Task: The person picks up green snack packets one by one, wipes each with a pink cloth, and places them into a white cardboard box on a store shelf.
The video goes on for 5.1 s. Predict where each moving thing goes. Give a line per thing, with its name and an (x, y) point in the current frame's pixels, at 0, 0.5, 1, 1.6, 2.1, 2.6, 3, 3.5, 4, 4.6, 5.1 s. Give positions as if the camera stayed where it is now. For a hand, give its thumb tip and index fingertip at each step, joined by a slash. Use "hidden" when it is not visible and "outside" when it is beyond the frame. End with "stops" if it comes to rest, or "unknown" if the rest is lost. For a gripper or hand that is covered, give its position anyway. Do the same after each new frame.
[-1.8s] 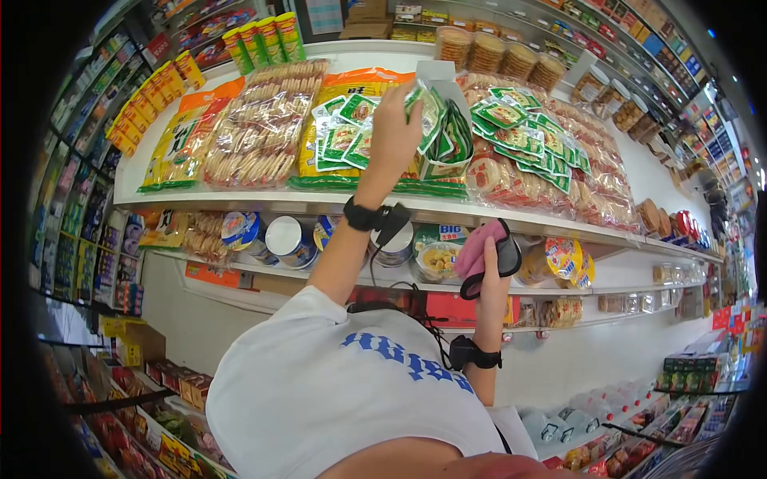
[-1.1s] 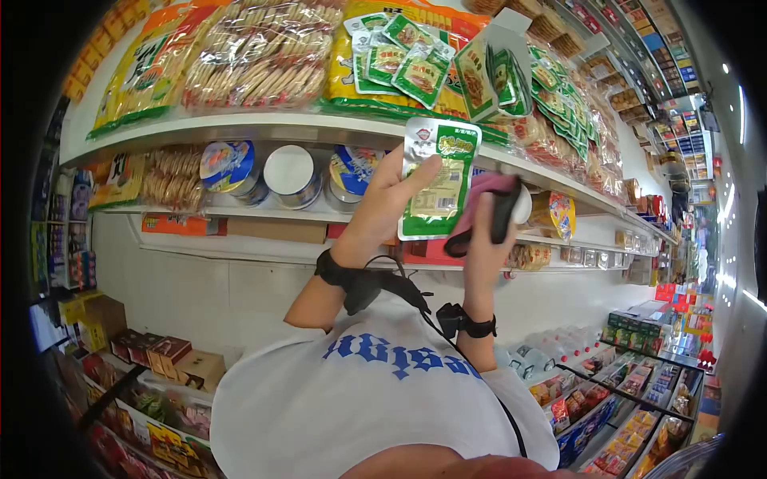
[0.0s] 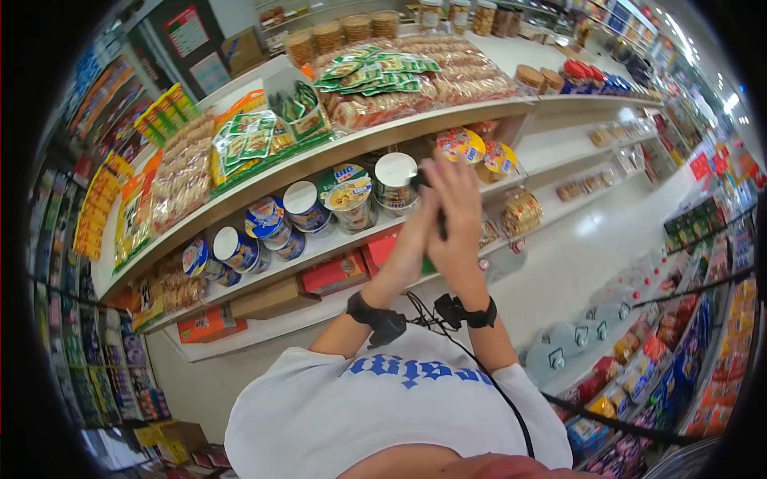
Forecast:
pink cloth with black trim: (434, 204) (505, 228) (366, 198) (313, 181) (324, 169) (372, 136) (399, 131) (384, 125) (251, 194) (226, 219) (213, 254)
green snack packet: hidden (478, 210) (385, 178) (300, 177) (240, 144) stops
green snack packet: hidden hidden hidden hidden hidden hidden (287, 93) (356, 104) (233, 174) (198, 277) (216, 249)
left hand: (427, 195)/(446, 186) (480, 212)/(462, 173) (338, 169)/(376, 160) (269, 174)/(279, 170) (221, 149)/(212, 147) (283, 103)/(274, 103) (278, 90)/(274, 91) (345, 118)/(336, 107) (237, 200)/(235, 184) (186, 259)/(205, 255) (179, 255)/(195, 219)
right hand: (428, 203)/(433, 165) (481, 227)/(485, 213) (365, 207)/(362, 173) (299, 182)/(306, 174) (314, 171)/(319, 163) (364, 132)/(366, 127) (393, 127)/(392, 124) (363, 128)/(359, 124) (246, 209)/(257, 176) (215, 205)/(225, 214) (210, 272)/(218, 239)

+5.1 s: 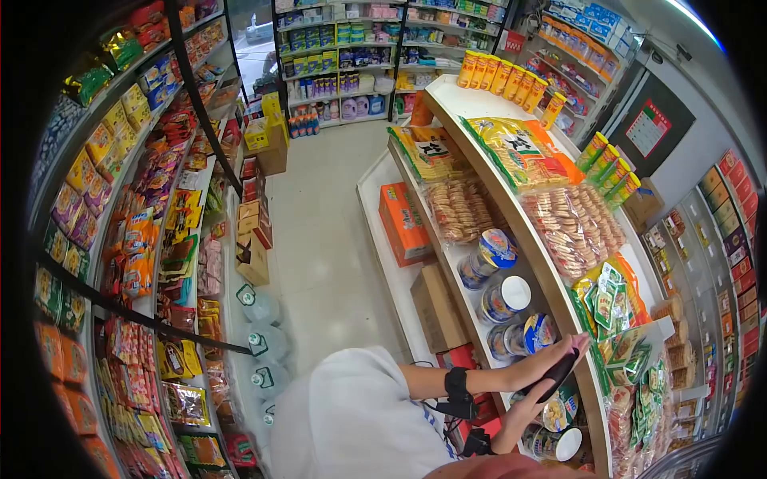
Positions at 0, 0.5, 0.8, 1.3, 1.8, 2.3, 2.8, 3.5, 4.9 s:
pink cloth with black trim: (560, 371) (590, 435) (589, 462) (580, 475) (581, 433) (584, 376) (584, 382) (587, 421) (589, 396)
green snack packet: (568, 383) (593, 405) (580, 440) (583, 437) (591, 397) (595, 355) (602, 319) (614, 294) (614, 294)
green snack packet: hidden hidden hidden hidden hidden hidden hidden (645, 363) (625, 374)
left hand: (569, 341)/(586, 337) (604, 420)/(612, 416) (601, 457)/(609, 443) (600, 452)/(601, 443) (621, 400)/(624, 391) (611, 334)/(627, 360) (618, 307)/(620, 290) (648, 359)/(653, 354) (629, 371)/(630, 372)
right hand: (552, 381)/(567, 365) (587, 435)/(615, 419) (583, 460)/(591, 450) (578, 471)/(580, 462) (574, 441)/(595, 429) (573, 384)/(597, 366) (573, 383)/(585, 377) (578, 422)/(590, 415) (577, 403)/(611, 384)

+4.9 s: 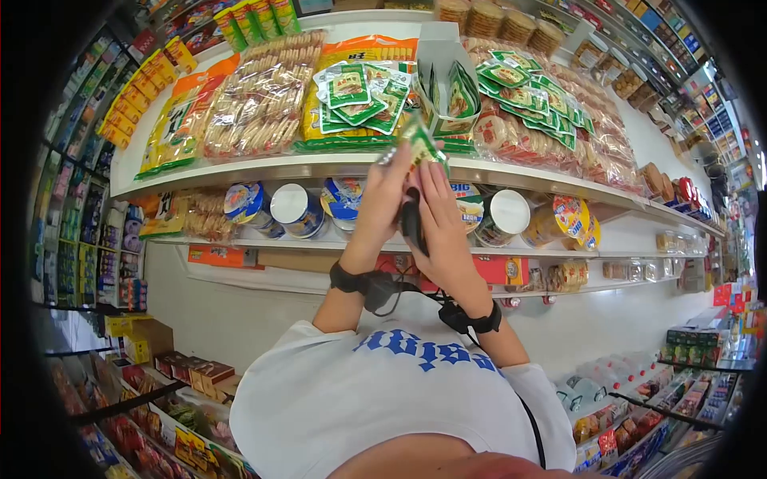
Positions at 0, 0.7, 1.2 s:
pink cloth with black trim: (413, 218) (453, 226) (546, 312)
green snack packet: (418, 150) (396, 203) (505, 309)
left hand: (413, 145)/(427, 136) (386, 179)/(401, 182) (522, 297)/(519, 284)
right hand: (419, 232)/(416, 181) (437, 217)/(444, 226) (522, 311)/(524, 304)

